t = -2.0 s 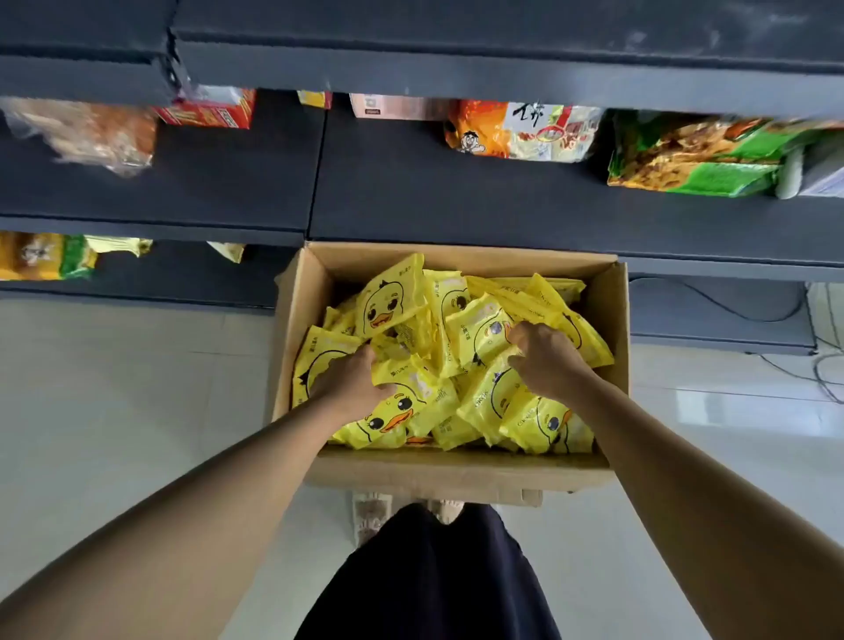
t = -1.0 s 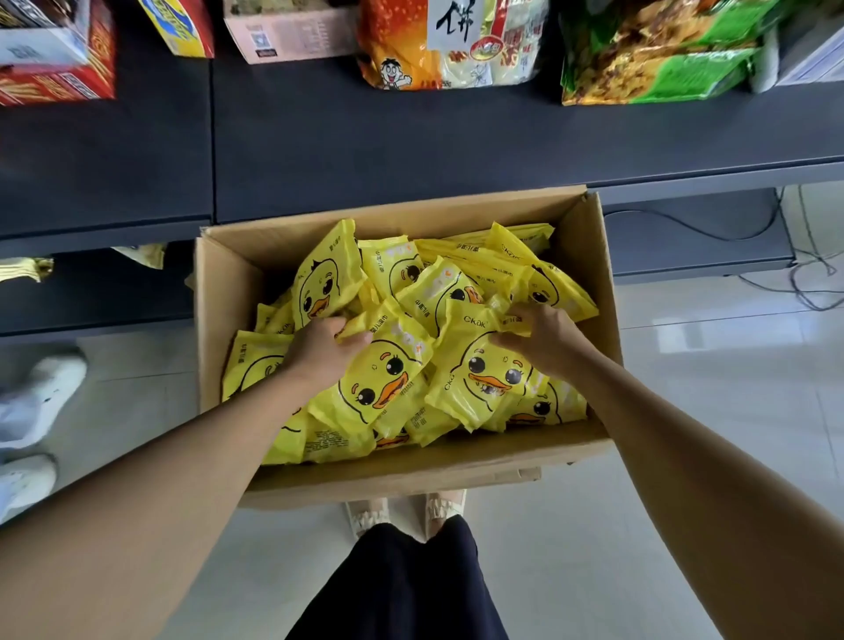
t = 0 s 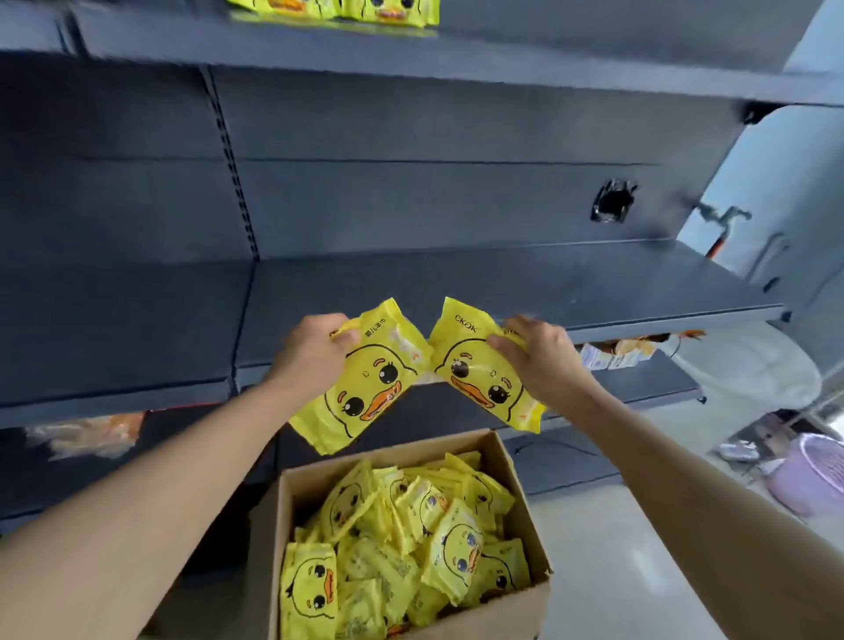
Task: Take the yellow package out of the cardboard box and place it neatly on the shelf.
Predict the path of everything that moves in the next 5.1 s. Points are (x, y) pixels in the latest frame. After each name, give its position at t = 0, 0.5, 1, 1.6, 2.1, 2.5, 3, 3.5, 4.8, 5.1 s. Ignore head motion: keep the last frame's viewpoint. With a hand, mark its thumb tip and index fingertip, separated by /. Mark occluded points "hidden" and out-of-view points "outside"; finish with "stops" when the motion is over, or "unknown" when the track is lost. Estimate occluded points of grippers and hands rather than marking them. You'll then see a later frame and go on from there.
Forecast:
yellow duck wipes pack: (363, 379) (327, 181) outside outside outside outside hidden hidden hidden hidden
yellow duck wipes pack: (483, 367) (534, 154) outside outside outside outside outside outside stops
left hand: (355, 326)/(347, 347) (306, 87)/(286, 125) outside outside outside outside outside outside (356, 511)/(352, 501) (355, 532)/(350, 517)
right hand: (486, 330)/(496, 336) (538, 109)/(565, 142) outside outside outside outside outside outside (456, 503)/(451, 483) (460, 519)/(453, 495)

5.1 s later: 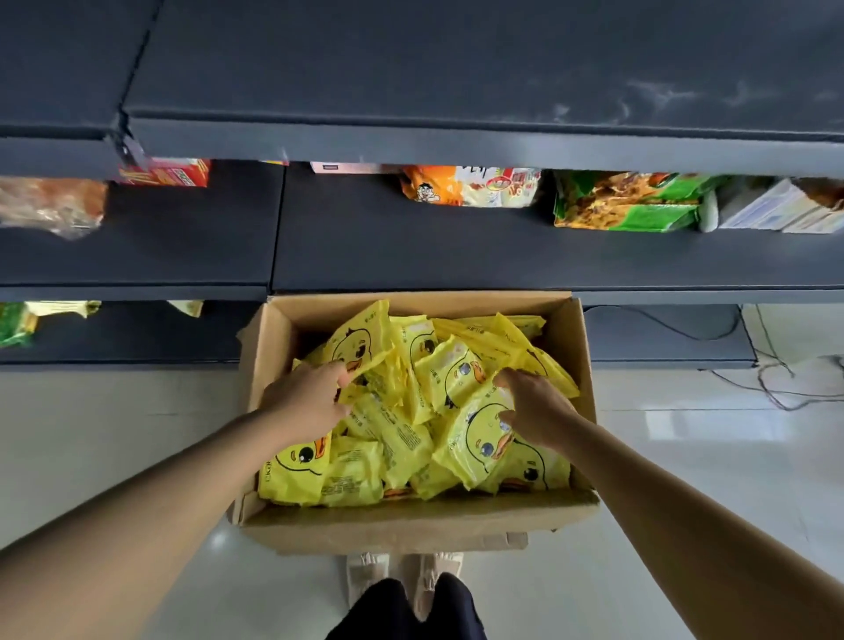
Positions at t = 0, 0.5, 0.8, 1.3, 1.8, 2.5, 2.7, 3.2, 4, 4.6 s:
yellow duck wipes pack: (356, 342) (368, 339) (364, 347) (354, 359) (327, 336) hidden hidden hidden hidden hidden
yellow duck wipes pack: (476, 437) (481, 451) (483, 455) (489, 466) (503, 399) hidden hidden hidden hidden hidden
left hand: (350, 403)/(348, 380) (350, 346)/(358, 315) (365, 350)/(351, 318) (353, 351)/(337, 325) (316, 294)/(297, 290) unknown
right hand: (498, 411)/(495, 376) (477, 430)/(477, 388) (478, 434)/(479, 401) (481, 443)/(485, 419) (511, 356)/(512, 341) unknown

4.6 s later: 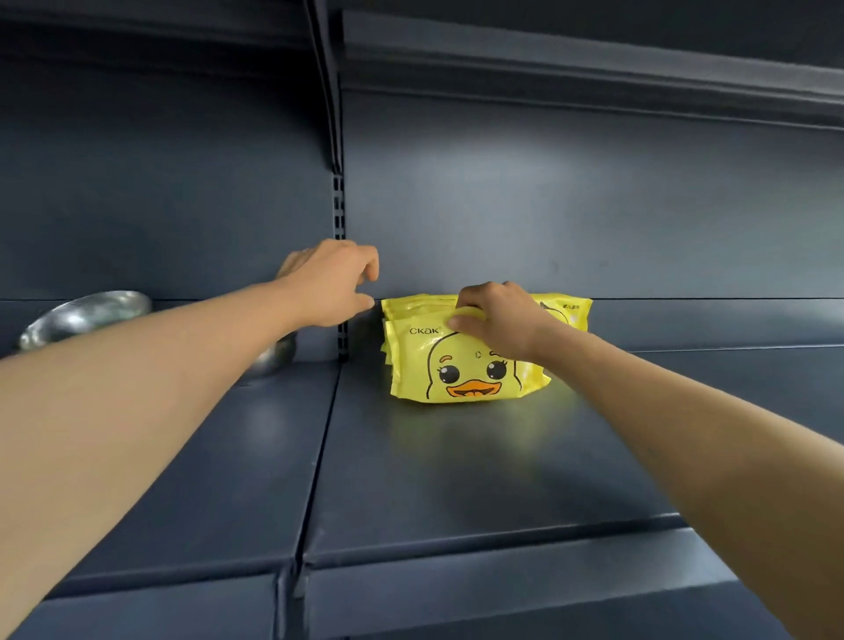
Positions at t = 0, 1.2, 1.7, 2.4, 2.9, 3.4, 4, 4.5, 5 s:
yellow duck wipes pack: (464, 359) (487, 373) stops
left hand: (373, 297)/(374, 276) outside outside outside outside outside outside outside outside
right hand: (445, 312)/(456, 313) outside outside outside outside outside outside outside outside

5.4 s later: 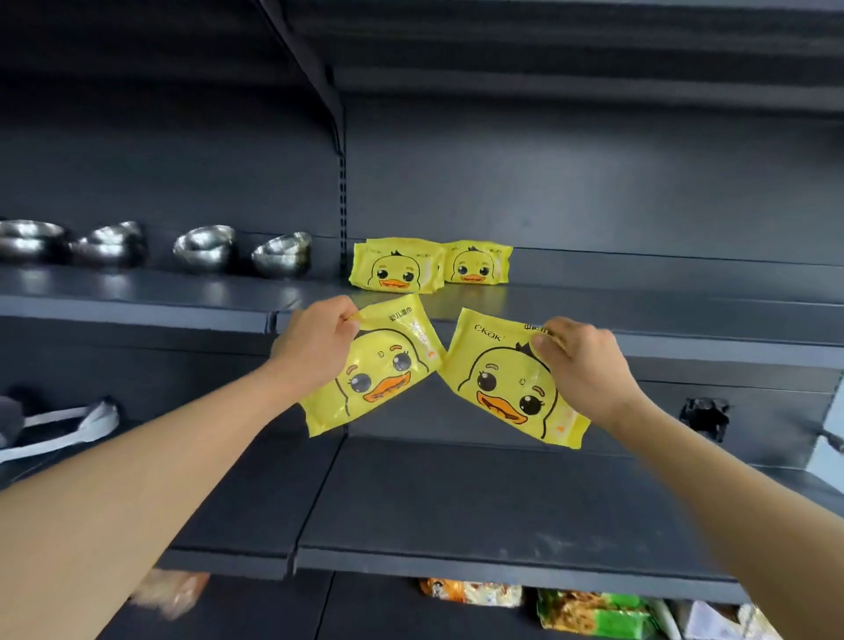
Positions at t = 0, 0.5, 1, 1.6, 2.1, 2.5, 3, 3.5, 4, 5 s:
yellow duck wipes pack: (373, 366) (380, 257) (395, 275) (363, 244) hidden hidden hidden hidden hidden hidden
yellow duck wipes pack: (514, 379) (517, 290) (496, 284) (406, 290) (397, 286) (385, 278) stops
left hand: (346, 314)/(355, 333) (369, 216)/(375, 229) (397, 246)/(403, 250) (336, 232)/(343, 226) (363, 259)/(370, 247) (408, 367)/(415, 353) (404, 589)/(409, 572) outside outside outside
right hand: (537, 330)/(550, 359) (543, 246)/(546, 269) (503, 241)/(504, 260) (388, 247)/(396, 257) (422, 273)/(430, 257) (458, 397)/(463, 384) (476, 613)/(479, 594) outside outside outside

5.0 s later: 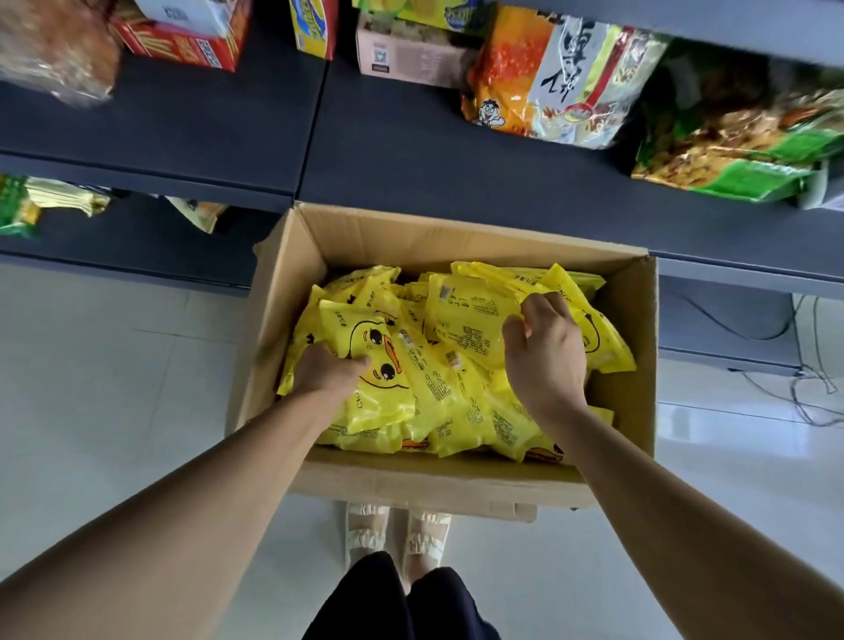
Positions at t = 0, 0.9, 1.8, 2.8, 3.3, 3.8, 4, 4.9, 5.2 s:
yellow duck wipes pack: (368, 366) (360, 372) (300, 245) hidden hidden hidden hidden hidden hidden
yellow duck wipes pack: hidden (456, 306) (586, 225) hidden hidden hidden hidden hidden hidden
yellow duck wipes pack: (472, 317) (498, 368) stops
left hand: (368, 355)/(340, 358) (355, 347)/(341, 329) (273, 124)/(265, 121) unknown
right hand: (519, 315)/(520, 325) (479, 322)/(455, 281) (650, 103)/(641, 122) unknown

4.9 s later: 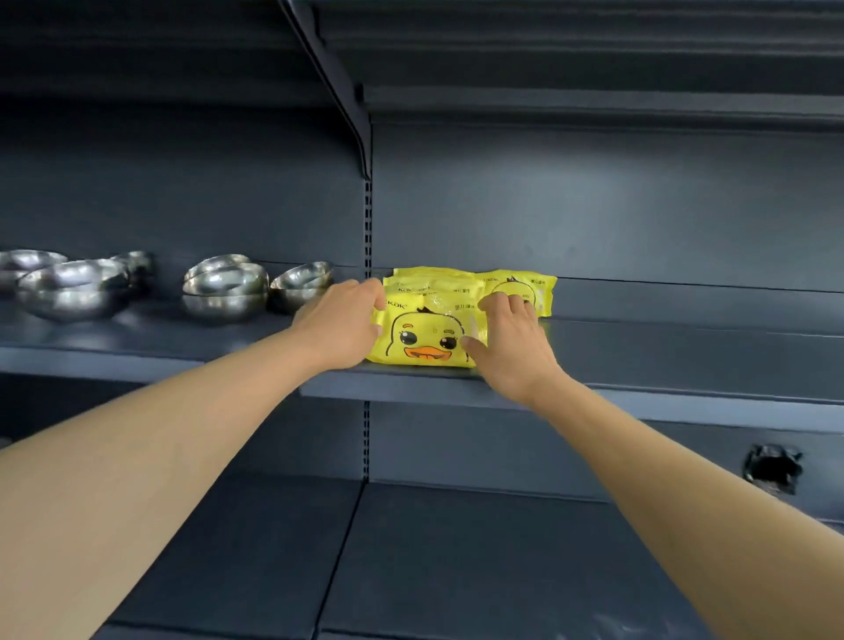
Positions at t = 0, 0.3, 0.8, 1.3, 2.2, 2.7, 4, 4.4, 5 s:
left hand: (376, 322)/(382, 305) (410, 456)/(410, 431) outside outside outside outside outside outside outside
right hand: (463, 333)/(481, 304) (490, 484)/(495, 452) outside outside outside outside outside outside outside

